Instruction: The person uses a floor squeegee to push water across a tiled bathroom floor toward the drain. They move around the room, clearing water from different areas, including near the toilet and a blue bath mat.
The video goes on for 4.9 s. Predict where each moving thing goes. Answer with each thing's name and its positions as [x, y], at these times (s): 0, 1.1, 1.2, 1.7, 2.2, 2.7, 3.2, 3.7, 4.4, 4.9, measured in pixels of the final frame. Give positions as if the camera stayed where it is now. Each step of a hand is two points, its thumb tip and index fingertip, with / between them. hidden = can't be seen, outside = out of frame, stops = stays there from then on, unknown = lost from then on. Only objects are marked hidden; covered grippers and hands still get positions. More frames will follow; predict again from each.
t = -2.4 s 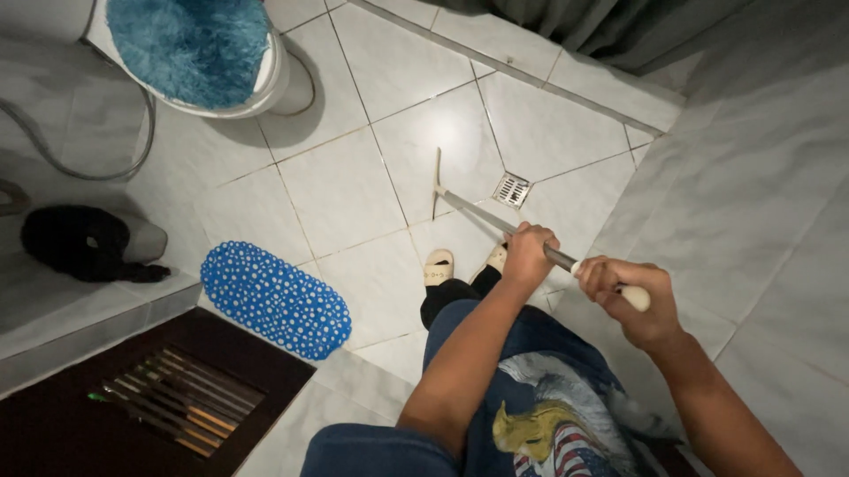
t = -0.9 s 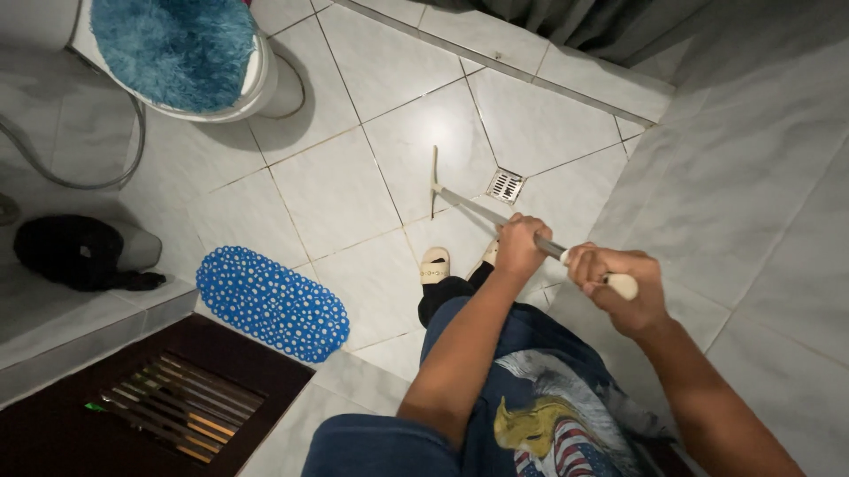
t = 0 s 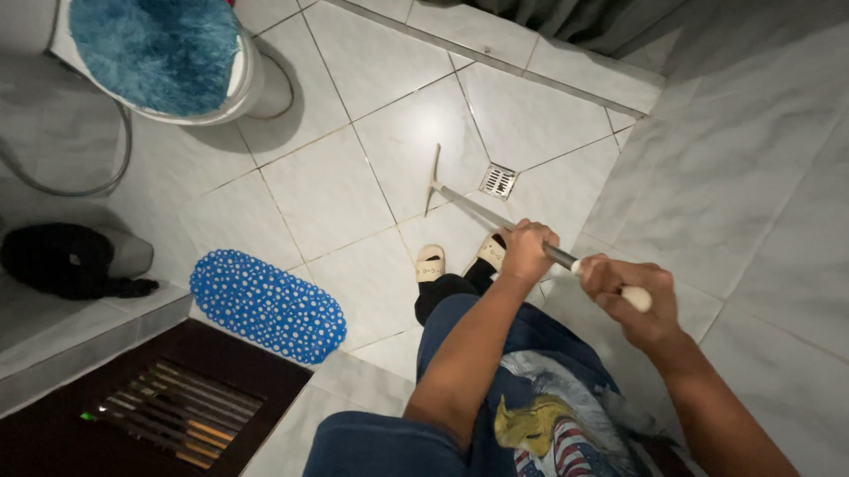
long-handled floor squeegee: [499, 221] [530, 208] [536, 205] [527, 205] [501, 217] [559, 195] [461, 230] [572, 230] [543, 206] [640, 249]
left hand: [551, 245]/[549, 253] [588, 230]/[585, 240] [598, 227]/[593, 239] [581, 236]/[579, 244] [569, 240]/[565, 244] [626, 214]/[626, 216] [520, 247]/[519, 245] [624, 267]/[618, 268] [575, 266]/[576, 262] [636, 286]/[635, 276]
right hand: [600, 298]/[622, 305] [636, 284]/[665, 294] [647, 289]/[674, 299] [637, 299]/[654, 309] [614, 278]/[637, 287] [683, 261]/[705, 271] [555, 295]/[572, 298] [697, 326]/[719, 335] [619, 316]/[625, 323] [766, 416]/[755, 405]

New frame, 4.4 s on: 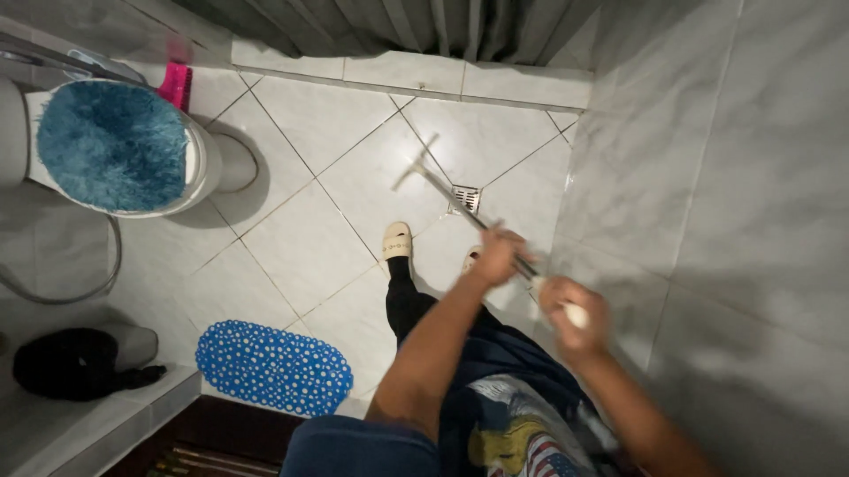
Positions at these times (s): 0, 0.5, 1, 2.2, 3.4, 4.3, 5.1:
long-handled floor squeegee: [474, 220] [561, 239] [489, 214] [456, 209] [438, 209] [426, 214] [491, 257]
left hand: [529, 269]/[529, 264] [586, 274]/[584, 264] [550, 240]/[539, 237] [523, 247]/[523, 242] [489, 234]/[485, 228] [451, 274]/[456, 259] [516, 319]/[514, 314]
right hand: [551, 307]/[558, 313] [667, 372]/[665, 364] [615, 247]/[609, 243] [508, 251]/[519, 257] [469, 242]/[471, 239] [449, 278]/[448, 279] [527, 340]/[518, 330]

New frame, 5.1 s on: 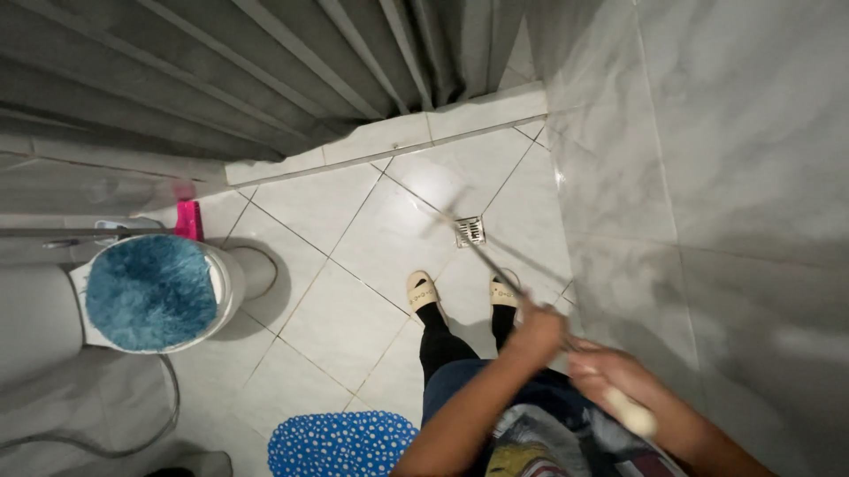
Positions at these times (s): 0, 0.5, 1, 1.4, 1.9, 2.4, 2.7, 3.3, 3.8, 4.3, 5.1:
long-handled floor squeegee: [507, 282] [514, 288] [490, 264] [550, 299] [498, 244] [416, 334] [379, 348] [360, 383] [377, 364] [364, 390] [358, 362]
left hand: [557, 334]/[554, 329] [563, 339]/[562, 334] [525, 321]/[528, 312] [590, 373]/[596, 359] [510, 312]/[509, 293] [393, 410]/[403, 395] [349, 421]/[367, 401] [334, 446]/[344, 430] [349, 422]/[363, 407] [343, 441]/[352, 427] [335, 394]/[348, 383]
right hand: [571, 353]/[559, 346] [570, 362]/[563, 357] [528, 342]/[526, 336] [609, 392]/[601, 383] [513, 316]/[506, 324] [394, 421]/[386, 415] [359, 420]/[349, 428] [324, 463]/[325, 461] [352, 433]/[346, 440] [336, 460]/[332, 460] [315, 427]/[304, 435]

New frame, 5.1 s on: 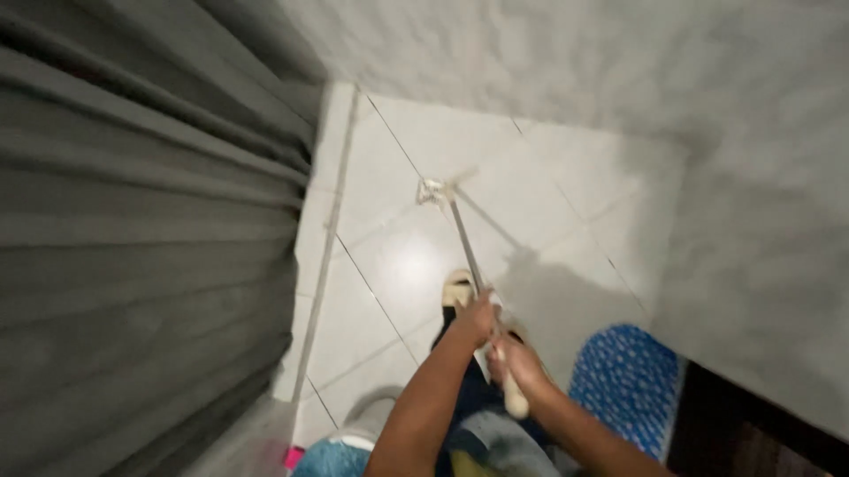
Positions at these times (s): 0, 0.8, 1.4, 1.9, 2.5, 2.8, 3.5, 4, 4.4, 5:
long-handled floor squeegee: [474, 268] [492, 210] [442, 244] [495, 202] [452, 263] [436, 228] [441, 263] [513, 367] [481, 323] [508, 365]
left hand: [500, 314]/[499, 298] [510, 284]/[515, 258] [434, 306]/[434, 303] [492, 259]/[498, 250] [465, 330]/[462, 319] [443, 283]/[444, 277] [435, 335]/[440, 323] [503, 421]/[509, 416] [487, 356]/[485, 352] [502, 423]/[506, 413]
right hand: [500, 332]/[500, 346] [521, 270]/[511, 281] [432, 312]/[425, 319] [494, 255]/[482, 264] [460, 325]/[455, 318] [442, 281]/[435, 292] [438, 337]/[439, 328] [504, 468]/[517, 436] [500, 406]/[505, 386] [520, 471]/[525, 448]

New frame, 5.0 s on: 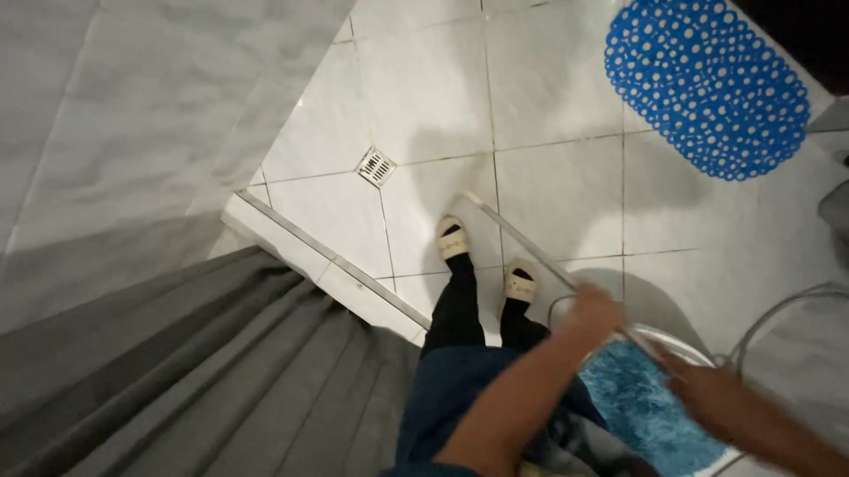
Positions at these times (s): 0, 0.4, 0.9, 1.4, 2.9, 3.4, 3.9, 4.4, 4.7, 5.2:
long-handled floor squeegee: [557, 270] [429, 246] [432, 202] [411, 69] [204, 179] [243, 205] [214, 179] [232, 206] [265, 240] [272, 309]
left hand: [610, 330]/[607, 313] [474, 281]/[474, 270] [495, 203]/[495, 198] [471, 117]/[480, 107] [275, 134]/[283, 151] [347, 188]/[342, 210] [317, 159]/[313, 181] [349, 202]/[340, 206] [379, 230]/[374, 238] [377, 260]/[378, 274]
right hand: [662, 386]/[649, 349] [530, 319]/[508, 293] [587, 206]/[561, 182] [540, 150]/[536, 132] [86, 281]/[94, 278] [215, 373]/[243, 397] [198, 308]/[233, 336] [296, 359]/[315, 380] [292, 382]/[316, 408] [271, 436]/[281, 443]

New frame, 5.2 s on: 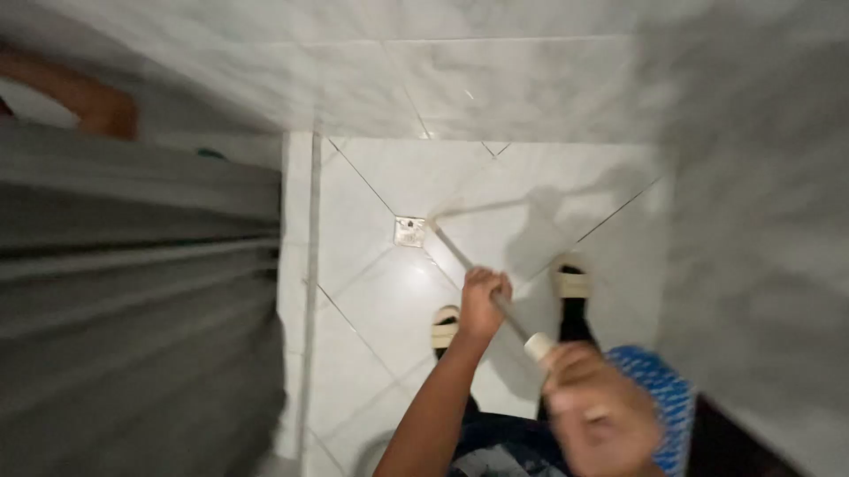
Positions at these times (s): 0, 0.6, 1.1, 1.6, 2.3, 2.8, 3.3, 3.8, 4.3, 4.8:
long-handled floor squeegee: [468, 265] [429, 279] [470, 311] outside [405, 306] outside [423, 397] [383, 416] [435, 247] [452, 225]
left hand: [509, 285]/[505, 296] [490, 287]/[494, 292] [541, 308]/[533, 309] outside [422, 267]/[409, 263] [444, 447]/[443, 444] [454, 337]/[440, 322] [438, 355]/[433, 345] [507, 177]/[504, 174] [514, 180]/[507, 177]
right hand: [575, 393]/[576, 402] [592, 329]/[599, 355] [689, 360]/[713, 364] outside unknown

